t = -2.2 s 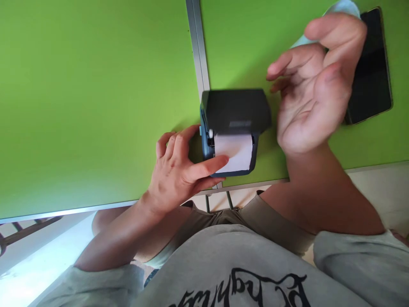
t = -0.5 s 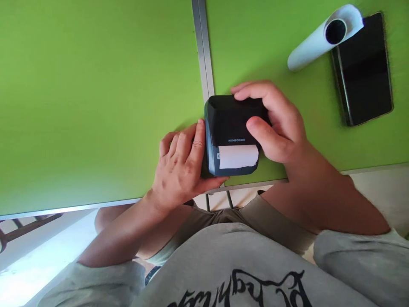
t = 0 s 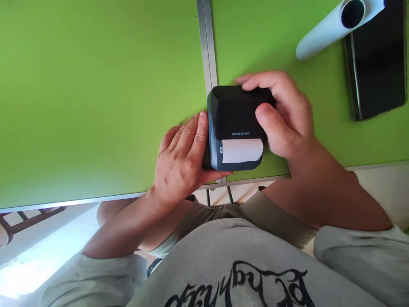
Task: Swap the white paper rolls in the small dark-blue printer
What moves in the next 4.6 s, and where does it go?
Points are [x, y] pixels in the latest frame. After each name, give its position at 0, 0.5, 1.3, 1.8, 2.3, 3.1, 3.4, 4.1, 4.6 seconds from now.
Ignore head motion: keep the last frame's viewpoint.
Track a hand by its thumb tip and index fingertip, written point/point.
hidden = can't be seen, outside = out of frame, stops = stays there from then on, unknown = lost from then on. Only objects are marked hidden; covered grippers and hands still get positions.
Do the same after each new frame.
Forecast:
white paper roll with narrow core: [242, 151] [242, 151] [242, 151] [242, 151] [242, 151] [273, 117] [376, 61] [296, 67] [294, 70]
right hand: [255, 114]/[238, 92] [257, 113]/[242, 91] [236, 147]/[228, 92] [243, 111]/[244, 74] [243, 92]/[245, 83] [262, 139]/[258, 98] outside/[329, 43] [266, 87]/[289, 54] [328, 58]/outside

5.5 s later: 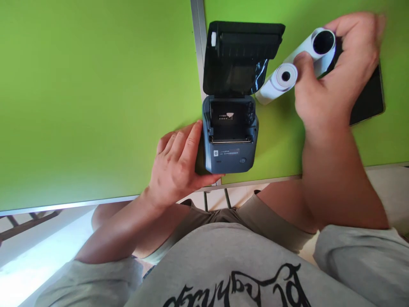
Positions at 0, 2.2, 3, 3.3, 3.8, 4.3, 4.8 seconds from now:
white paper roll with wide black core: [313, 49] hidden [237, 129] [235, 133] [233, 124] [233, 137] [262, 113]
left hand: [227, 177]/[205, 122] [225, 176]/[204, 122] [224, 176]/[214, 124] stops

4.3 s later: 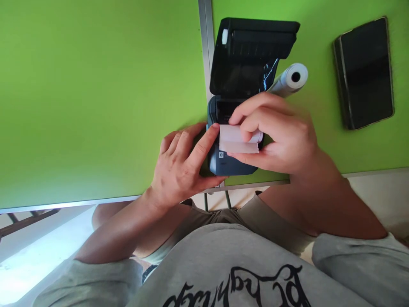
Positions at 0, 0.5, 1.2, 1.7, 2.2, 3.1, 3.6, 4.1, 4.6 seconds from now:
white paper roll with wide black core: [240, 138] [275, 115] [241, 133] [250, 118] [239, 121] [238, 139] [241, 157] stops
left hand: [228, 177]/[217, 124] [228, 177]/[219, 122] [228, 178]/[210, 130] [227, 176]/[208, 125] [229, 178]/[212, 120] [225, 178]/[234, 148] [222, 174]/[235, 151] [225, 174]/[229, 133] [224, 173]/[228, 134]
right hand: [228, 144]/[248, 148] [263, 119]/[259, 95] [240, 140]/[227, 133] [241, 130]/[250, 128] [240, 125]/[247, 134] [288, 94]/[268, 101] unknown

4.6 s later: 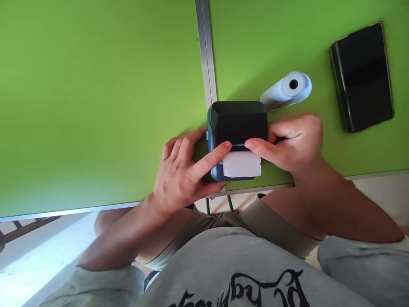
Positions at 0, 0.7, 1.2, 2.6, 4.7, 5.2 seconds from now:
white paper roll with wide black core: [242, 165] [242, 165] [242, 165] [242, 165] hidden [329, 52]
left hand: [225, 178]/[228, 141] [227, 177]/[228, 142] [227, 177]/[226, 144] [229, 186]/[211, 128] [230, 184]/[211, 126] [231, 183]/[210, 125]
right hand: [236, 139]/[276, 155] [237, 138]/[275, 153] [237, 135]/[278, 152] [245, 146]/[284, 150] unknown

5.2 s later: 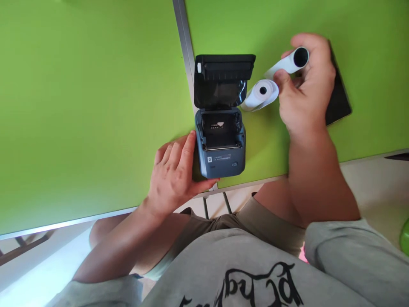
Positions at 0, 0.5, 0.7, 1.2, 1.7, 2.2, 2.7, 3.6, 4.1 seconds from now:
white paper roll with narrow core: [259, 95] [259, 95] [259, 95] [260, 95] [257, 98] [242, 137] [226, 129] [221, 142] [224, 145]
left hand: [221, 180]/[197, 128] [216, 177]/[210, 146] [217, 178]/[210, 146] [218, 179]/[210, 148] [218, 180]/[211, 149] [218, 181]/[212, 149] [219, 181]/[213, 149] [218, 180]/[218, 146] [216, 180]/[222, 157]
right hand: [275, 80]/[286, 47] [280, 85]/[283, 41] [292, 80]/[294, 43] [265, 100]/[265, 84] [242, 106]/[248, 92] [235, 133]/[231, 114] [224, 136]/[215, 129] [223, 163]/[225, 159] [243, 130]/[249, 77]

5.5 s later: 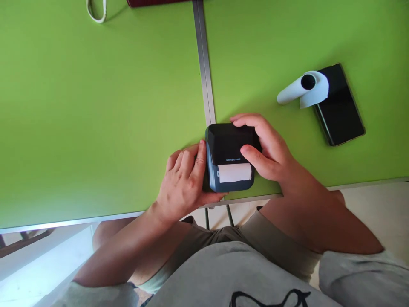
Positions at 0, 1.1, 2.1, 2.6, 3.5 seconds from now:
white paper roll with narrow core: [235, 173] [235, 173] [229, 154] [348, 85] [270, 104]
right hand: [237, 150]/[231, 126] [231, 168]/[231, 131] [230, 141]/[225, 140] [334, 92]/[324, 87] [257, 114]/[265, 85]

